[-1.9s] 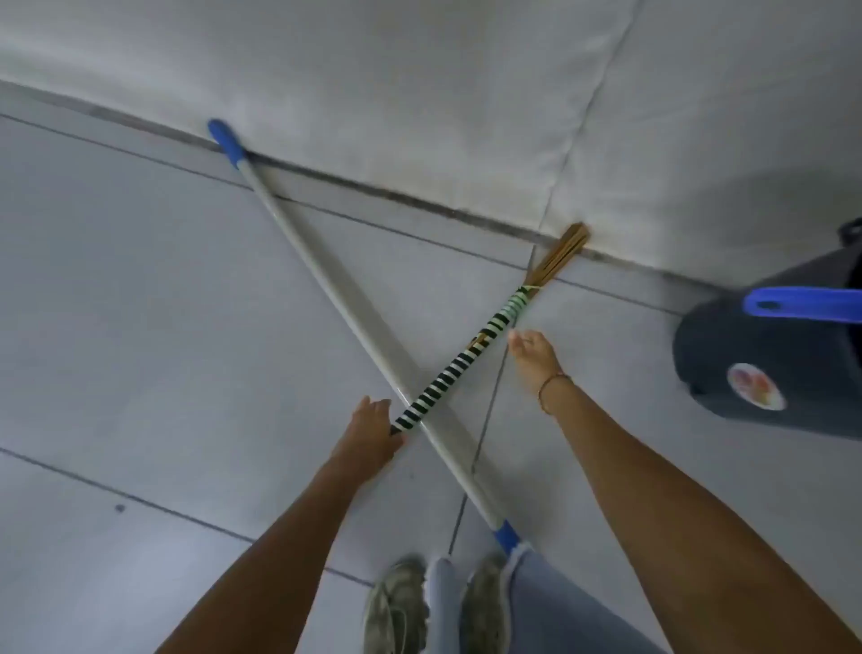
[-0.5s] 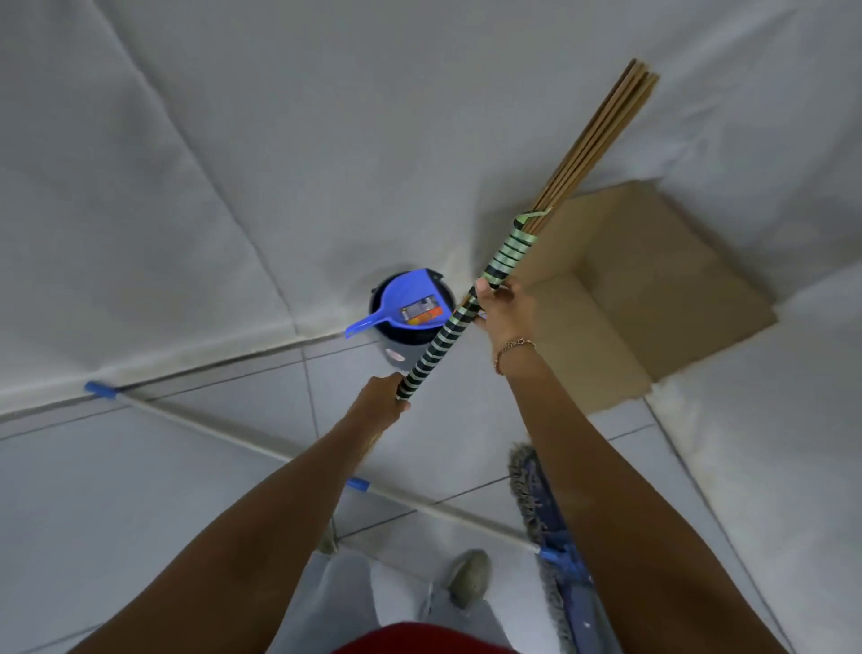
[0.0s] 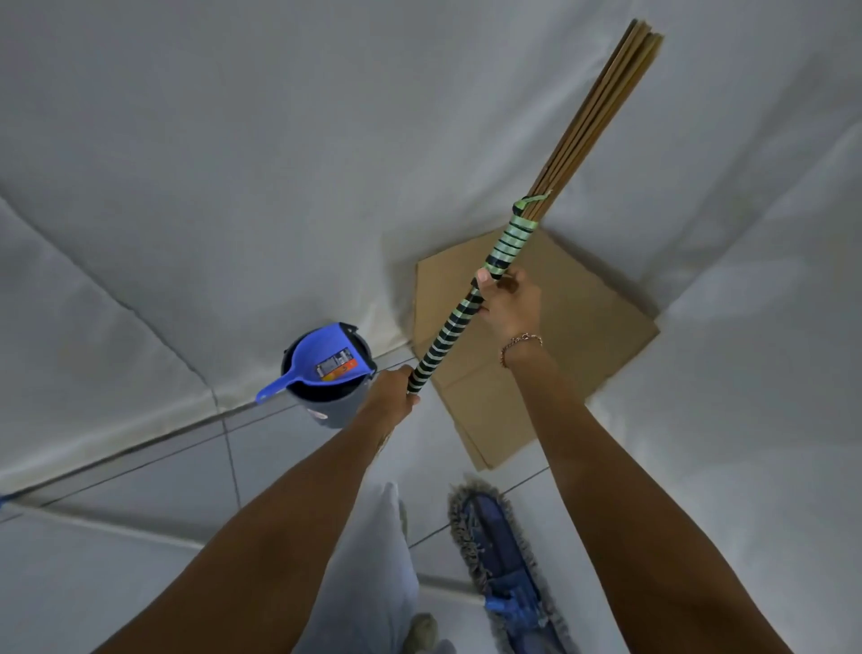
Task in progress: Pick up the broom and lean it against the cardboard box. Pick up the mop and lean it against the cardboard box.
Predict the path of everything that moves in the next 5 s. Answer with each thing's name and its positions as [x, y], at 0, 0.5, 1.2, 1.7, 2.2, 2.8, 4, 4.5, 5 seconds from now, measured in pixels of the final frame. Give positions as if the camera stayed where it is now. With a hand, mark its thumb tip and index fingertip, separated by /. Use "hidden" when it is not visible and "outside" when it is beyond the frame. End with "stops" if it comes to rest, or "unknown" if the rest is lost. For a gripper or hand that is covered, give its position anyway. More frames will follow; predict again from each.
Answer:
stick broom with green striped wrap: [471, 303] [506, 252] [525, 229] [514, 262] stops
left hand: [418, 397]/[412, 382] [476, 308]/[468, 302] [530, 256]/[521, 256] [528, 272]/[520, 274] [504, 262]/[498, 267] [486, 240]/[476, 236] [380, 413]/[375, 414] [245, 517]/[233, 504] [123, 572]/[119, 564]
right hand: [472, 271]/[484, 271] [512, 197]/[519, 194] [553, 160]/[560, 158] [542, 206]/[542, 205] [533, 221]/[536, 227] [524, 231]/[522, 228] [427, 401]/[436, 393] [337, 481]/[348, 460] [250, 513]/[267, 506]

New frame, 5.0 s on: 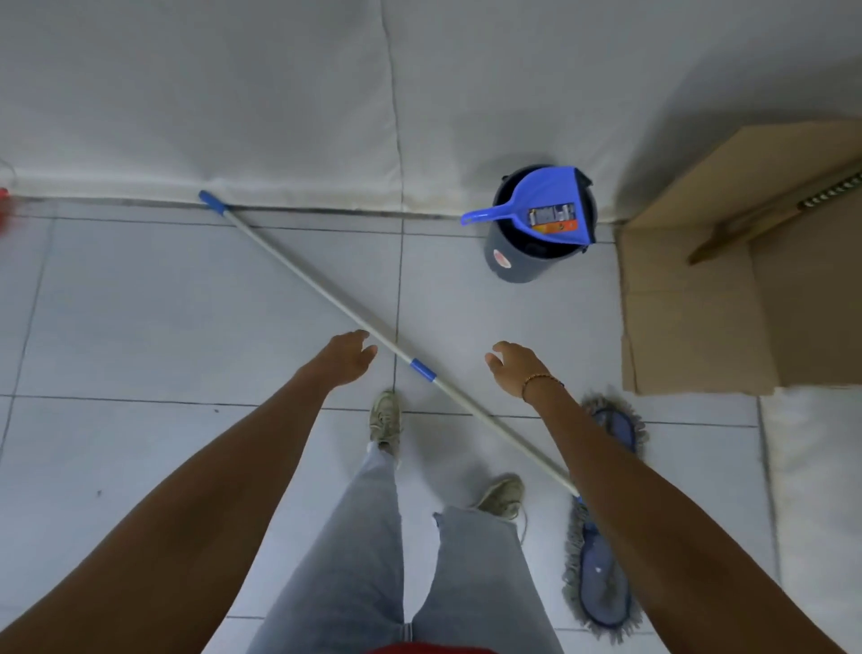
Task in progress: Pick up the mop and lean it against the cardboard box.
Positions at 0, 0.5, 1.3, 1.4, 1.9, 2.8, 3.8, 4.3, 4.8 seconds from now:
blue flat mop with white handle: [423, 369] [423, 369] [429, 364] [435, 357] [545, 283] [853, 236] outside outside outside
left hand: [373, 347]/[362, 334] [357, 332]/[348, 332] [376, 308]/[376, 310] [379, 295]/[374, 293] [575, 81]/[548, 75] outside outside outside outside
right hand: [492, 354]/[498, 350] [447, 376]/[452, 381] [433, 379]/[440, 374] [440, 376]/[446, 370] [533, 311]/[541, 294] [769, 258]/[775, 257] outside outside outside

